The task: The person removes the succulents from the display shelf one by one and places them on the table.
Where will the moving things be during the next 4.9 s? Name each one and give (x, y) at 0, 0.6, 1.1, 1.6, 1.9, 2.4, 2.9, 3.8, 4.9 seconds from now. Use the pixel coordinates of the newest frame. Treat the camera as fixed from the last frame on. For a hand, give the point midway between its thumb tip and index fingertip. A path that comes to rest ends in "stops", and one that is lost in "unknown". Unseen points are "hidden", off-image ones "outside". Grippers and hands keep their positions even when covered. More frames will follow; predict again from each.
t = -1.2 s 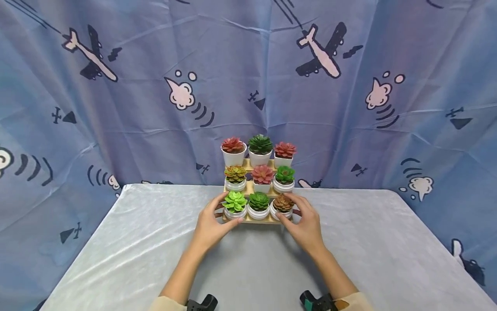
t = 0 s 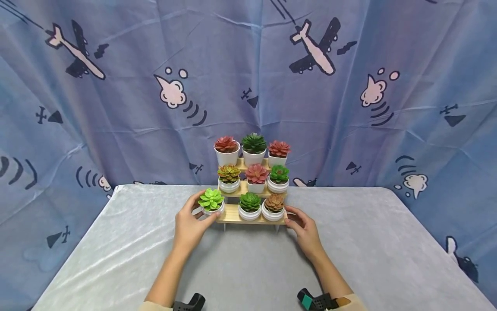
light green succulent in round white pot: (211, 203) (195, 193) (204, 185) stops
left hand: (222, 201) (206, 192) (213, 182) (215, 182) (216, 184) (209, 177) (211, 179) (251, 193) (263, 207)

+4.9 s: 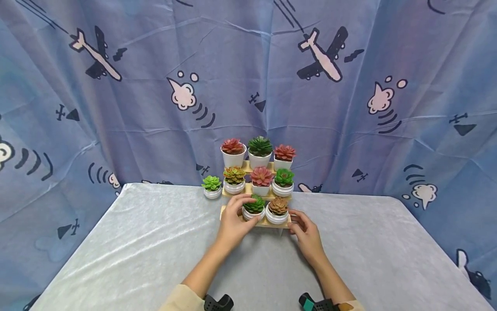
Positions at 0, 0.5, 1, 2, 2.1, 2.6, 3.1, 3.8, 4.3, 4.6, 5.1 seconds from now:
dark green succulent in round white pot: (254, 208) (254, 209) (257, 207) (214, 165) (209, 164) (191, 169) (189, 178) (193, 185) stops
left hand: (267, 209) (267, 210) (270, 210) (228, 168) (222, 166) (202, 168) (200, 178) (203, 185) (203, 186) (205, 186) (202, 176)

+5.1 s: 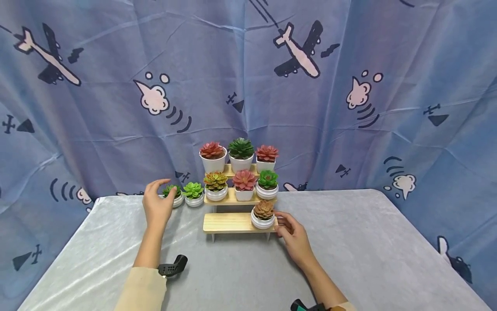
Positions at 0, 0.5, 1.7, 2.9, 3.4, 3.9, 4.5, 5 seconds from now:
brown succulent in round white pot: (263, 214) (263, 214) (263, 215) (253, 215) (241, 217) (240, 217) (222, 206) (167, 171)
left hand: (182, 183) (191, 163) (275, 212) (266, 217) (255, 219) (253, 218) (234, 206) (180, 170)

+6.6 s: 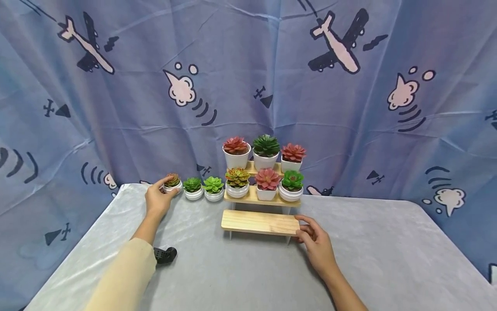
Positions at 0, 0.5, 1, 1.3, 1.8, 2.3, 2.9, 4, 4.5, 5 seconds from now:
yellow-green succulent in round white pot: (238, 182) (238, 182) (238, 182) (238, 182) (238, 182) (237, 183) (238, 184) (208, 187) (206, 194) (207, 199)
left hand: (185, 181) (188, 183) (188, 180) (194, 169) (234, 171) (251, 179) (252, 182) (222, 185) (220, 192) (222, 198)

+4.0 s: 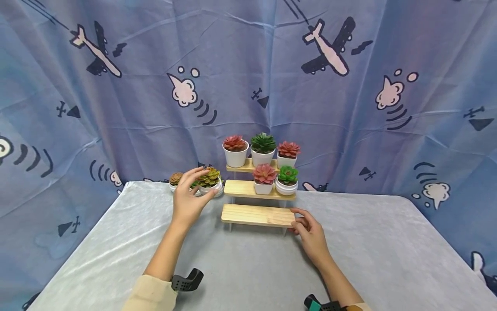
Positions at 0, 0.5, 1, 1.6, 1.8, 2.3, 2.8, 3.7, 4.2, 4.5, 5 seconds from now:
yellow-green succulent in round white pot: (210, 181) (207, 189) (209, 194) (208, 200) stops
left hand: (222, 180) (220, 187) (222, 193) (221, 198) (222, 198) (222, 183) (252, 173) (278, 176) (278, 181) (278, 181) (269, 185)

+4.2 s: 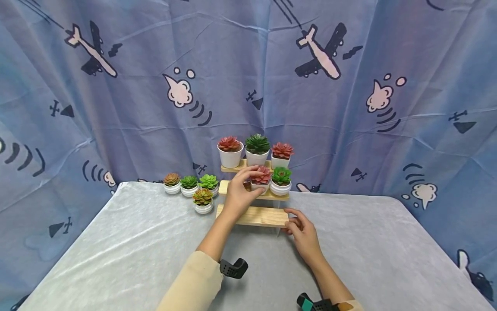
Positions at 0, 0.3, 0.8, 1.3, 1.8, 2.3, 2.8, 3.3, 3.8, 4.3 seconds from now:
pink succulent in square white pot: (260, 179) (261, 179) (252, 181) (225, 179) (198, 176) (180, 178) (179, 188) (185, 198) stops
left hand: (272, 181) (272, 181) (263, 185) (236, 182) (209, 179) (191, 181) (191, 190) (197, 199) (195, 201) (198, 190)

